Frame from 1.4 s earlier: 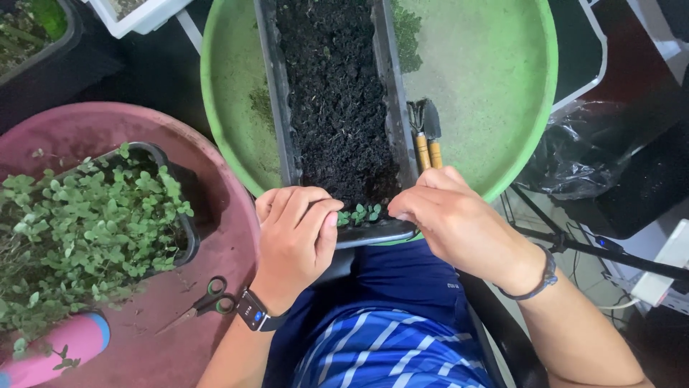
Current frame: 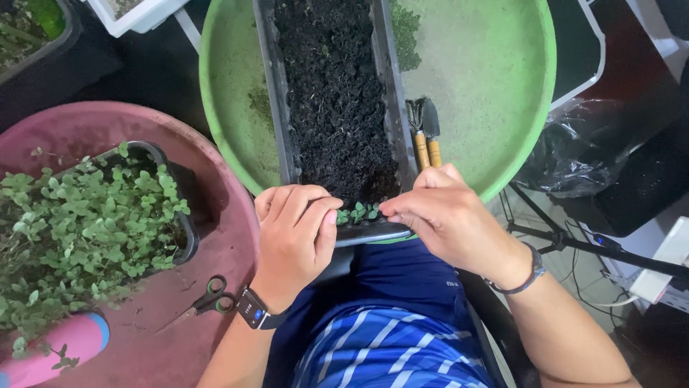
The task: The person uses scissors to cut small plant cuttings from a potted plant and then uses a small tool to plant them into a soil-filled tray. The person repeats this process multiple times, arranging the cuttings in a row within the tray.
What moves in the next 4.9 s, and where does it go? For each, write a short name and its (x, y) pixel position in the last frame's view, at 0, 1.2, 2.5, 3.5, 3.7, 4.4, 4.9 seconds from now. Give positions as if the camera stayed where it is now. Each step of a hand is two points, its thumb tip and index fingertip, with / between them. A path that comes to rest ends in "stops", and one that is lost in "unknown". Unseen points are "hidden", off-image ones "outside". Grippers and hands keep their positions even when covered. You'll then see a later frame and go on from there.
thin stick-like planting tool: hidden (413, 209) (437, 165) (406, 207) (397, 208) (397, 208) hidden
left hand: (328, 208)/(338, 208) (330, 206)/(340, 212) (313, 204)/(321, 186) (313, 202)/(332, 196) (322, 219)/(330, 208) (203, 322)/(186, 310) (193, 315)/(189, 310)
right hand: (393, 214)/(383, 212) (437, 217)/(437, 214) (447, 165)/(450, 166) (398, 204)/(401, 202) (405, 228)/(407, 204) (201, 327)/(209, 324) (215, 310)/(196, 304)

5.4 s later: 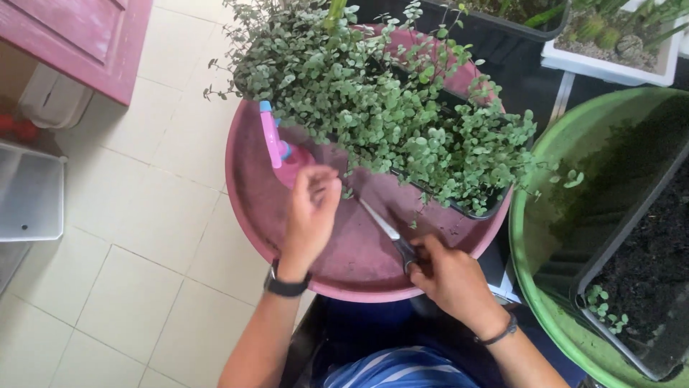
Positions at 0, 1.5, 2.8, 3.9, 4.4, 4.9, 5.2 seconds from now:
black-handled scissors: (395, 237) (368, 218) (362, 212) (378, 225) (390, 233) stops
small leafy plant cutting: hidden (334, 162) (340, 164) (351, 189) (484, 271) (572, 305) (629, 332)
left hand: (337, 183)/(332, 173) (332, 165)/(334, 165) (336, 169)/(339, 170) (341, 189)/(345, 192) (458, 252)/(461, 253) (592, 347)/(597, 303) (593, 327)/(587, 310)
right hand: (412, 269)/(414, 247) (369, 248)/(369, 236) (358, 237)/(360, 223) (390, 240)/(386, 218) (477, 271)/(479, 258) (577, 319)/(571, 307) (664, 349)/(665, 345)

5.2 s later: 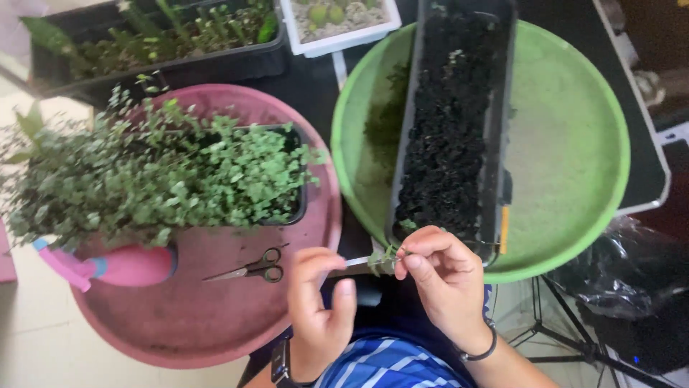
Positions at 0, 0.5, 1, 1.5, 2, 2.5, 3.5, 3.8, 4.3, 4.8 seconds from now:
thin stick-like planting tool: hidden hidden hidden (516, 234) (582, 227) (608, 235) (565, 250) (569, 254) (557, 247) (545, 242)
small leafy plant cutting: (384, 260) (445, 259) (469, 235) (477, 229) (492, 221) (495, 226) (484, 236) (484, 238) (477, 239) (473, 241)
left hand: (342, 279)/(341, 265) (447, 263)/(444, 260) (463, 236)/(451, 239) (472, 227)/(467, 230) (481, 225)/(480, 224) (483, 236)/(492, 220) (482, 229)/(504, 227) (478, 236)/(502, 229) (466, 232)/(474, 237) (463, 234)/(469, 240)
right hand: (411, 258)/(411, 254) (465, 264)/(473, 262) (557, 268)/(554, 265) (496, 249)/(501, 230) (578, 244)/(569, 243) (616, 256)/(637, 263) (567, 273)/(568, 268) (569, 277)/(572, 272) (553, 270)/(556, 265) (536, 267)/(541, 263)

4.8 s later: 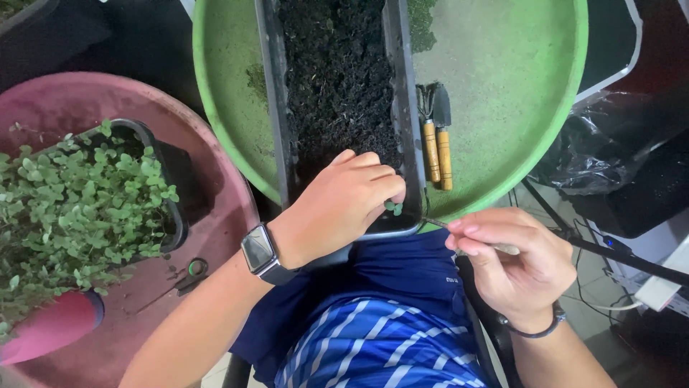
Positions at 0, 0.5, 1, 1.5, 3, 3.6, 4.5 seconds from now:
thin stick-like planting tool: (452, 227) (440, 225) (430, 224) (422, 227) (441, 226) (436, 207) (436, 213)
left hand: (382, 200)/(388, 208) (382, 201)/(388, 208) (373, 185)/(385, 189) (361, 183)/(372, 190) (377, 205)/(363, 211) (371, 203)/(357, 218) (370, 203)/(356, 219)
right hand: (460, 240)/(467, 231) (447, 238)/(452, 232) (438, 240)/(445, 231) (430, 236)/(432, 226) (479, 249)/(464, 240) (467, 225)/(452, 218) (476, 222)/(451, 217)

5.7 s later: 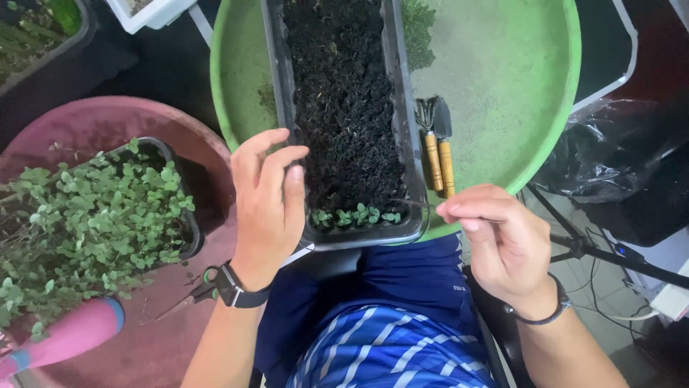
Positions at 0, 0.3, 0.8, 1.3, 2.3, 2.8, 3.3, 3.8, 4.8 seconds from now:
thin stick-like planting tool: (433, 207) (424, 204) (424, 197) (431, 200) (400, 205) (400, 204) (400, 202) hidden hidden
left hand: (291, 167)/(303, 153) (290, 197)/(286, 168) (289, 198)/(289, 172) (293, 197)/(289, 171) (294, 198)/(294, 175) stops
right hand: (469, 218)/(452, 213) (464, 213)/(451, 208) (460, 205)/(448, 201) (473, 214)/(464, 210) (416, 210)/(402, 209) (392, 197)/(390, 209) (399, 199)/(401, 203) (400, 193)/(395, 210) (386, 204)/(393, 208)

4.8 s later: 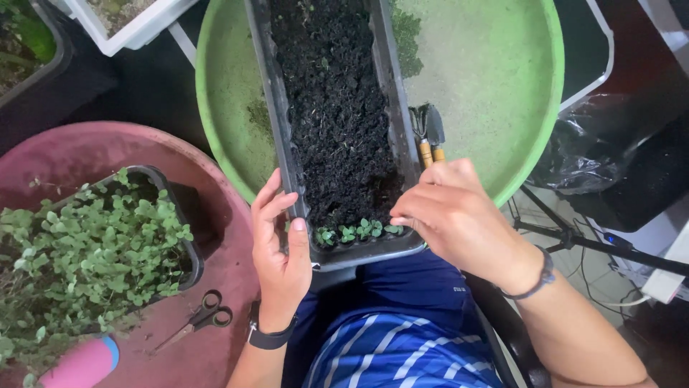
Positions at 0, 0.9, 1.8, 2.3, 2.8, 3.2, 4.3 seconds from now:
right hand: (392, 217)/(398, 221) (409, 206)/(402, 220) (396, 218)/(405, 216) (400, 211)/(395, 221) (381, 228)/(411, 218) (402, 221)/(400, 222) (401, 215)/(397, 222)

